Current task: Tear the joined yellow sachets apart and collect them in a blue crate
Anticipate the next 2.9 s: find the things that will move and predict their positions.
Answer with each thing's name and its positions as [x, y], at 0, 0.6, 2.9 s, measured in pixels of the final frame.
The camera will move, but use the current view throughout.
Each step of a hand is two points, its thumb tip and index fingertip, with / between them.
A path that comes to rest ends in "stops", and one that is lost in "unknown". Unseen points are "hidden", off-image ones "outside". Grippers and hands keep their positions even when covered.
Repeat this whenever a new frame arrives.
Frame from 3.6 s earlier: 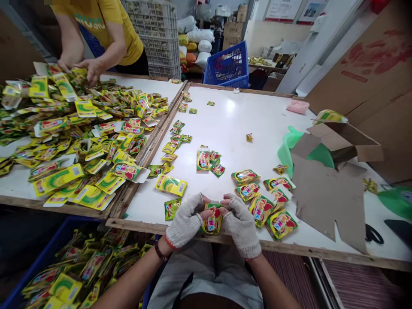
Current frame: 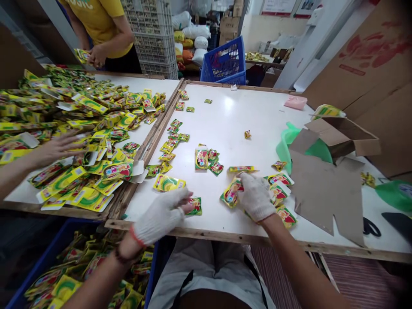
yellow-green sachet pack: [232, 192] [216, 215] hidden
yellow-green sachet pack: [258, 207] [258, 207] [212, 216]
left hand: [190, 205]/[192, 196] [213, 202]/[214, 203] [213, 203]/[216, 200]
right hand: [242, 188]/[238, 177] [224, 204]/[222, 205] unknown

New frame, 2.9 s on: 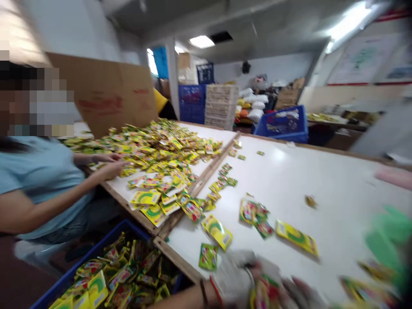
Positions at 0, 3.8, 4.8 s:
yellow-green sachet pack: [297, 238] outside [247, 300]
yellow-green sachet pack: [360, 294] [360, 294] outside
left hand: [261, 275]/[264, 272] [274, 280]/[274, 279] [238, 279]/[236, 274]

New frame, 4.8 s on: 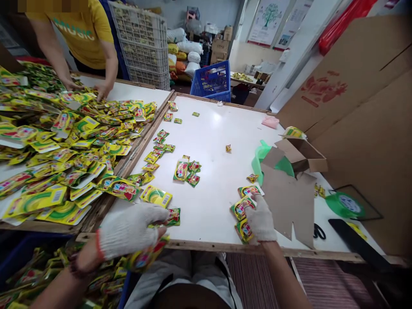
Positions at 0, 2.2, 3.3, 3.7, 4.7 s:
yellow-green sachet pack: [245, 230] [232, 227] [201, 230] stops
left hand: [168, 229]/[168, 226] [171, 226]/[173, 218] [200, 213]/[200, 218] [199, 218]/[200, 225] [200, 220]/[201, 214]
right hand: [245, 203]/[249, 194] [240, 220]/[239, 208] [210, 214]/[205, 212] [212, 221]/[205, 216] [210, 219]/[205, 211]

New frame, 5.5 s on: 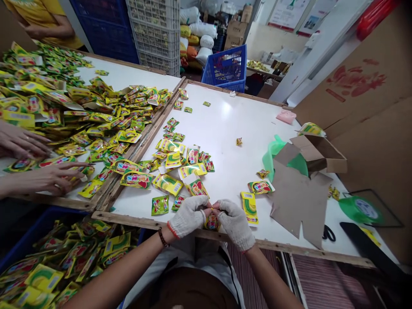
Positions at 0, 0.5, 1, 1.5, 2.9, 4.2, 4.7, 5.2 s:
yellow-green sachet pack: [211, 219] [212, 219] [222, 221] [227, 222] hidden hidden hidden hidden
yellow-green sachet pack: [198, 190] [198, 190] [198, 190] [198, 190] [198, 190] [214, 207] [211, 218] [185, 232]
left hand: [212, 210]/[211, 211] [211, 214]/[211, 207] [218, 228]/[224, 206] [219, 229]/[227, 199] [150, 253]/[155, 248] [211, 212]/[209, 193] [210, 205]/[210, 212] [193, 215]/[191, 221]
right hand: [216, 209]/[212, 208] [220, 212]/[214, 209] [229, 214]/[226, 215] [236, 222]/[229, 213] [209, 201]/[211, 189] unknown

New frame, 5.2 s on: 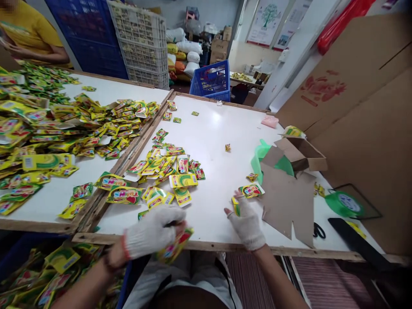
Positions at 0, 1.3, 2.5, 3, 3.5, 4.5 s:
yellow-green sachet pack: [236, 206] [204, 220] [199, 228] hidden hidden hidden
yellow-green sachet pack: hidden hidden [207, 206] [245, 222] [217, 220] [203, 226]
left hand: [181, 227]/[180, 232] [201, 219]/[198, 202] [192, 229]/[202, 225] [154, 234]/[160, 227] unknown
right hand: [228, 209]/[233, 193] [213, 217]/[213, 210] [212, 231]/[202, 221] [253, 221]/[246, 205] [222, 221]/[215, 209] [212, 212]/[207, 213]

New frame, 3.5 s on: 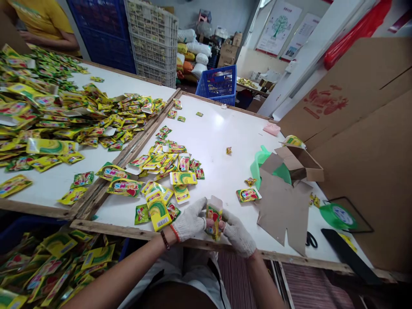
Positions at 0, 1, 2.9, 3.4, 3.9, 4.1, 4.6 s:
yellow-green sachet pack: [214, 219] [200, 223] hidden hidden [203, 227] stops
right hand: [218, 220]/[213, 208] [209, 211]/[204, 212] unknown

